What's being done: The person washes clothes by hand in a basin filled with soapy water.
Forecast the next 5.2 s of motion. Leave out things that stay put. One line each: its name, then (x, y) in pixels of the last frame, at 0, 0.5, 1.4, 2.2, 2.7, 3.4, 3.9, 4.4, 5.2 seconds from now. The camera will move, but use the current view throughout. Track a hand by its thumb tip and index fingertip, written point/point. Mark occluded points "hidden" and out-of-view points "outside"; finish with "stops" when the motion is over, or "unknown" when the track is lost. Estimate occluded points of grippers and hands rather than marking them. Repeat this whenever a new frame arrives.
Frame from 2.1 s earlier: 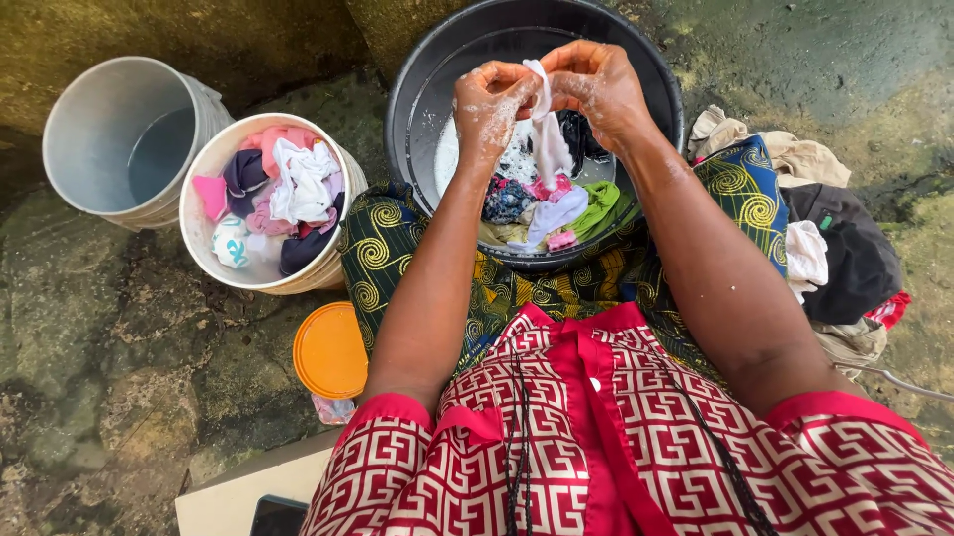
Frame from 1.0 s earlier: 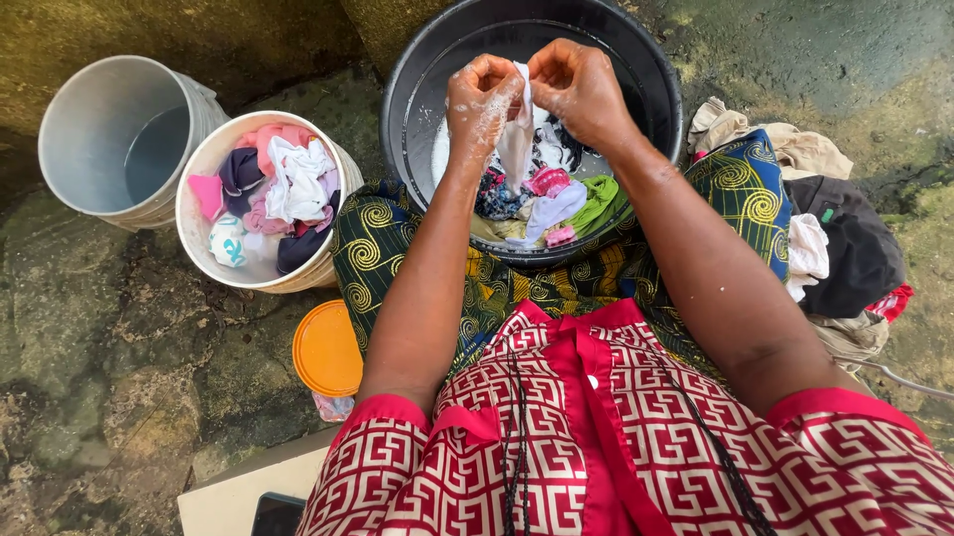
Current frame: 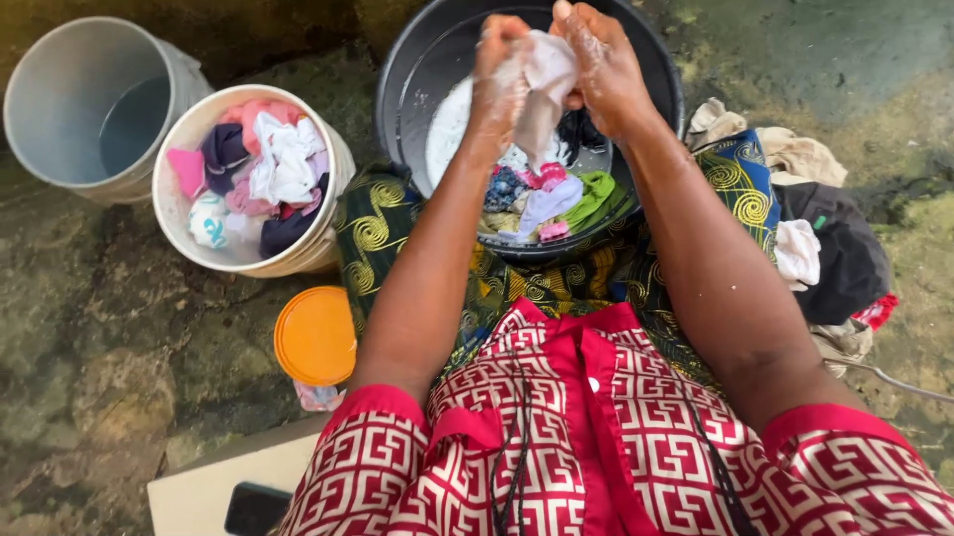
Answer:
white sock: (544, 89) (551, 125) (545, 139) (549, 89) (541, 155) (529, 127) (524, 83) (537, 116) (512, 103)
pink soap bar: (553, 229) (553, 229) (553, 229) (553, 229) (553, 229) (553, 229) (553, 229) (563, 232) (522, 93)
left hand: (526, 37)/(527, 38) (556, 49)/(564, 82) (523, 65)/(532, 86) (529, 28)/(538, 75) (534, 61)/(534, 85) (522, 58)/(519, 92) (523, 22)/(516, 66) (522, 32)/(521, 63) (490, 33)/(514, 56)
right hand: (561, 23)/(558, 43) (533, 42)/(541, 73) (528, 68)/(542, 93) (576, 20)/(568, 53) (527, 67)/(536, 88) (520, 76)/(531, 93) (527, 219)/(538, 213) (536, 244)/(536, 234) (517, 64)/(521, 83)

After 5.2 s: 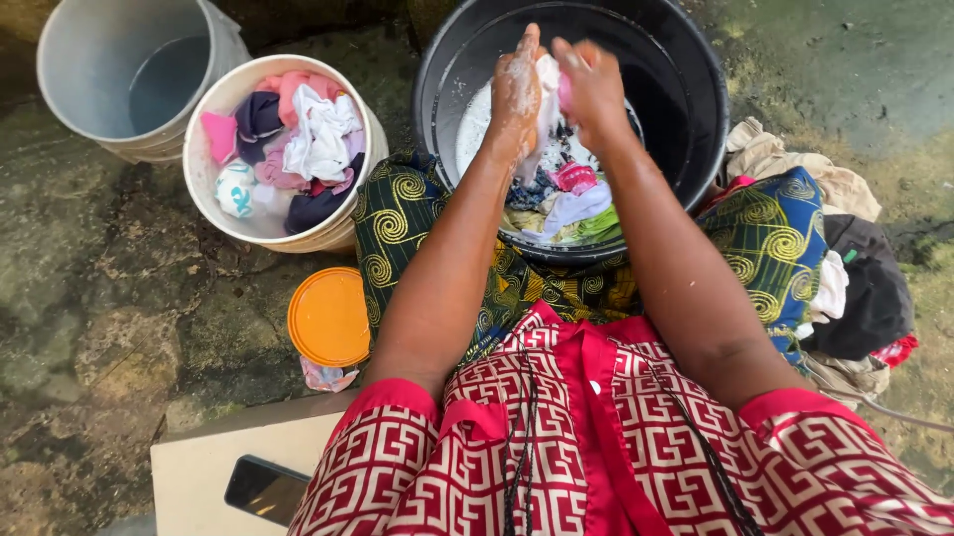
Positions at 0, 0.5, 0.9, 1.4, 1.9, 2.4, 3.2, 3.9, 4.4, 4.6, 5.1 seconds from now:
white sock: (546, 101) (550, 114) (581, 82) (560, 177) (586, 137) (547, 116) (584, 118) (580, 52) (568, 85) (567, 81) (594, 84)
pink soap bar: (565, 92) (588, 238) stops
left hand: (533, 28)/(554, 53) (557, 18)/(563, 60) (566, 25)/(564, 69) (569, 72)/(577, 92) (551, 76)/(546, 98) (561, 73)/(564, 84) (548, 53)/(555, 80) (578, 59)/(584, 51) (580, 56)/(580, 51) (570, 53)/(578, 54) (558, 43)/(565, 51)
right hand: (555, 62)/(557, 82) (583, 40)/(563, 83) (597, 20)/(598, 62) (554, 81)/(564, 98) (585, 45)/(581, 87) (546, 111)/(557, 118) (597, 26)/(609, 53) (606, 23)/(604, 23) (589, 40)/(593, 38) (589, 40)/(591, 38) (635, 25)/(633, 28)

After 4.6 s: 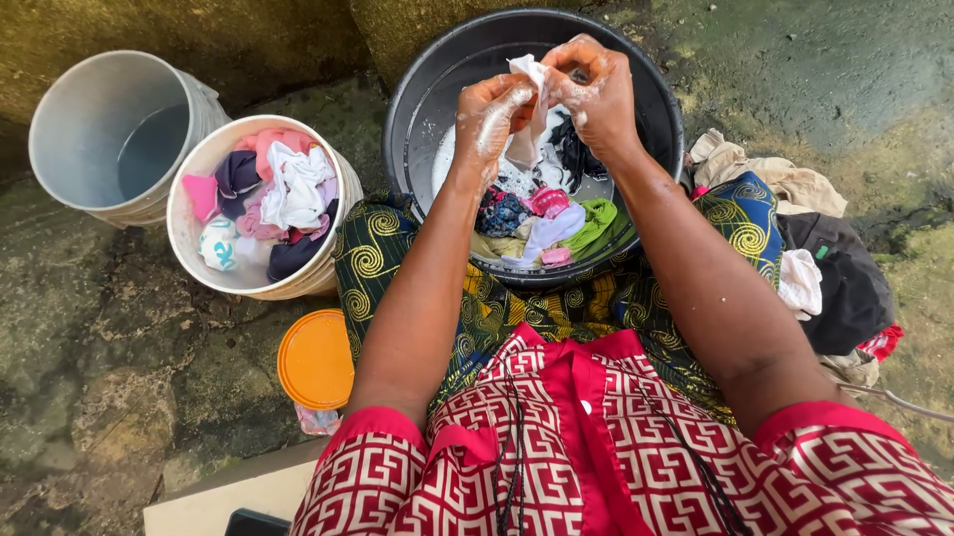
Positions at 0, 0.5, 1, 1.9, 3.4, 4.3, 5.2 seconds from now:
white sock: (528, 110) (554, 111) (557, 138) (538, 137) (537, 129) (515, 148) (507, 141)
left hand: (528, 85)/(537, 85) (516, 76)/(524, 83) (535, 73)/(543, 82) (492, 86)/(514, 81) (504, 74)/(515, 89) (497, 68)/(513, 88) (497, 97)/(503, 113)
right hand: (542, 72)/(545, 71) (585, 56)/(583, 58) (595, 31)/(595, 59) (523, 70)/(530, 108) (558, 55)/(567, 81) (489, 125)/(494, 126) (505, 110)/(512, 131)

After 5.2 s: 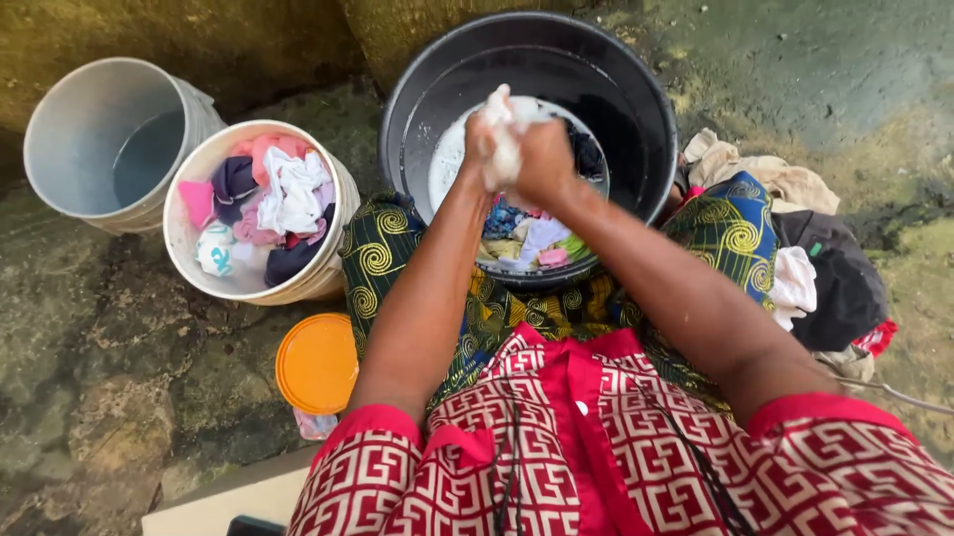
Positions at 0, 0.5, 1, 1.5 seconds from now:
white sock: (504, 137) (531, 139) (556, 117) (535, 105)
left hand: (493, 94)/(499, 110) (506, 79)/(527, 107) (542, 64)/(568, 105) (505, 63)/(528, 77)
right hand: (501, 106)/(508, 127) (517, 114)/(530, 106) (615, 14)/(611, 32) (542, 72)/(544, 86)

